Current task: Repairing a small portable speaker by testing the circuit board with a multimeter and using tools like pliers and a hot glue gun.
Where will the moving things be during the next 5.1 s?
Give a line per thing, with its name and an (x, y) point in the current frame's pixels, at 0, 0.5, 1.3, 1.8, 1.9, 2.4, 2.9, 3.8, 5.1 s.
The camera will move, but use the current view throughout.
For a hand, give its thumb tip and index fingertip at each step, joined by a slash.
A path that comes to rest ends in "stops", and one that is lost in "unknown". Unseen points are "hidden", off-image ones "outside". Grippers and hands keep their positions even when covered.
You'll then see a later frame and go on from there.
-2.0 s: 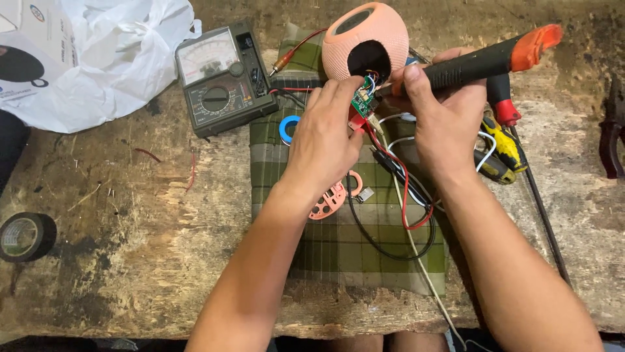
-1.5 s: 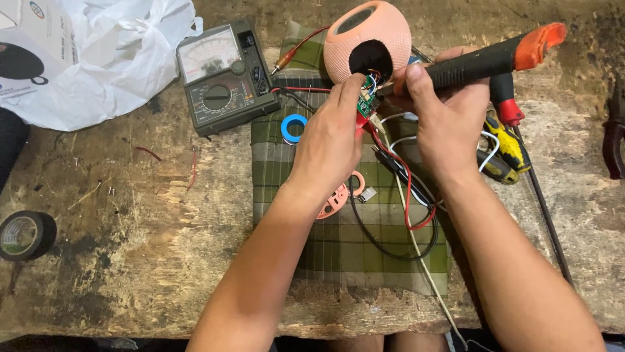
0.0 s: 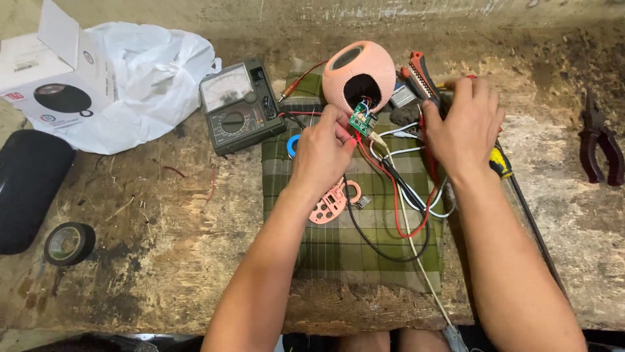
red multimeter probe: (424, 132) hidden hidden hidden hidden hidden hidden hidden (468, 100)
left hand: (352, 144)/(345, 127) (353, 144)/(352, 142) (350, 144)/(349, 144) (348, 142)/(348, 144) (349, 143)/(347, 144) (349, 142)/(348, 143) (348, 137)/(348, 136) (349, 142)/(347, 141) (351, 144)/(350, 143)
right hand: (427, 106)/(449, 89) (397, 107)/(404, 84) (400, 105)/(392, 98) (397, 106)/(394, 99) (400, 104)/(397, 97) (393, 110)/(400, 104) (383, 134)/(391, 115) (420, 106)/(422, 95) (462, 117)/(465, 111)

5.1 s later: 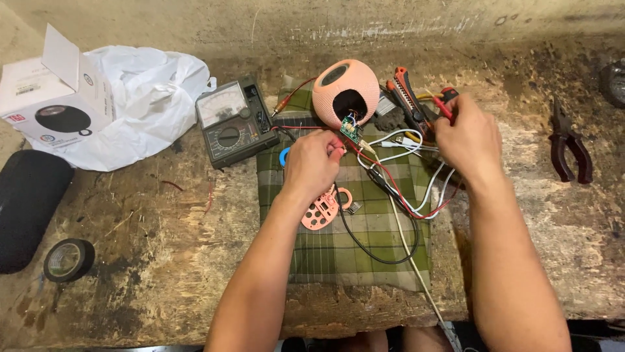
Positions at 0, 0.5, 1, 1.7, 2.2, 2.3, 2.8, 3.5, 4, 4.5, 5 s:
green circuit board: (351, 130) (349, 130) (349, 130) (349, 130) (349, 130) (349, 130) (343, 132) (344, 140) stops
red multimeter probe: (444, 110) (438, 100) (447, 98) (431, 126) (421, 137) (415, 138) (406, 144) stops
black multimeter probe: (384, 184) (384, 184) (385, 197) (349, 166) (310, 134) (313, 132) (318, 136) (323, 144) stops
left hand: (340, 154)/(339, 152) (340, 154)/(337, 153) (370, 189)/(378, 183) (323, 215)/(325, 205) (323, 126)/(321, 94) (324, 127)/(328, 108) (329, 125)/(333, 121) (330, 132)/(338, 135) (335, 136)/(338, 138) stops
right hand: (441, 125)/(443, 119) (432, 105)/(428, 106) (457, 94)/(439, 80) (406, 110)/(406, 98) (390, 124)/(386, 116) (386, 128)/(383, 121) (376, 138)/(373, 131) (375, 141)/(373, 139) stops

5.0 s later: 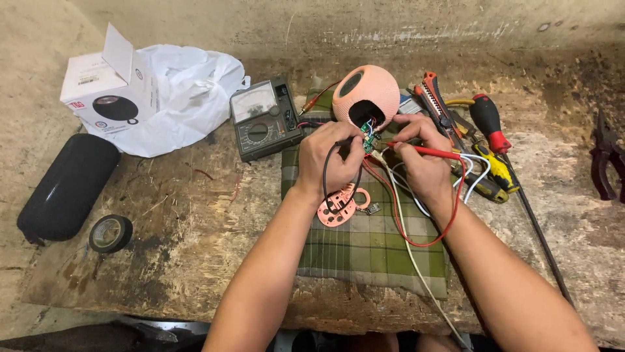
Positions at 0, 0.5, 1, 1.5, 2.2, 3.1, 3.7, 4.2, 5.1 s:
red multimeter probe: (430, 151) (428, 150) (428, 150) (427, 149) (426, 150) (426, 150) (431, 152) (408, 157) (266, 125)
black multimeter probe: (344, 144) (344, 144) (344, 144) (344, 144) (344, 142) (346, 143) (342, 140) (378, 165) (451, 118)
left hand: (359, 137)/(362, 140) (359, 137)/(361, 141) (358, 137)/(362, 140) (359, 137)/(362, 141) (358, 136)/(361, 139) (358, 136)/(363, 141) (357, 132)/(363, 133) (395, 166)/(393, 147) (280, 113)/(305, 105)
right hand: (398, 144)/(395, 141) (396, 143)/(395, 141) (397, 144)/(395, 139) (397, 144)/(394, 140) (397, 143)/(394, 140) (397, 143)/(394, 139) (401, 138)/(399, 137) (398, 151)/(390, 135) (441, 109)/(427, 130)

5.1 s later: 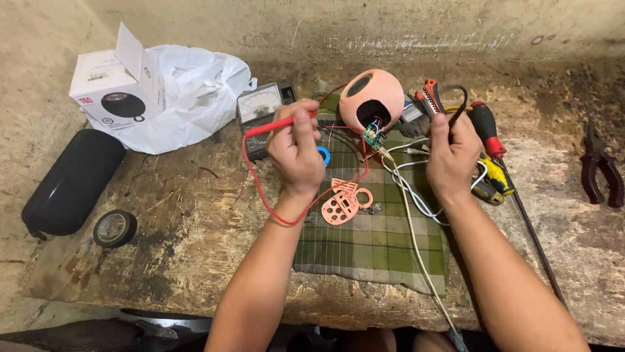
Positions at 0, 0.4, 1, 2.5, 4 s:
red multimeter probe: (280, 123) (333, 149) (330, 127) (348, 135) (350, 143)
black multimeter probe: (452, 122) (381, 154) (355, 171) (428, 147) (415, 152)
left hand: (294, 113)/(317, 105) (359, 137)/(363, 133) (353, 124)/(364, 126) (369, 134)/(365, 130) (365, 145)/(361, 147)
right hand: (443, 114)/(429, 134) (381, 153)/(379, 144) (352, 189)/(352, 180) (405, 141)/(398, 138) (390, 145)/(388, 145)

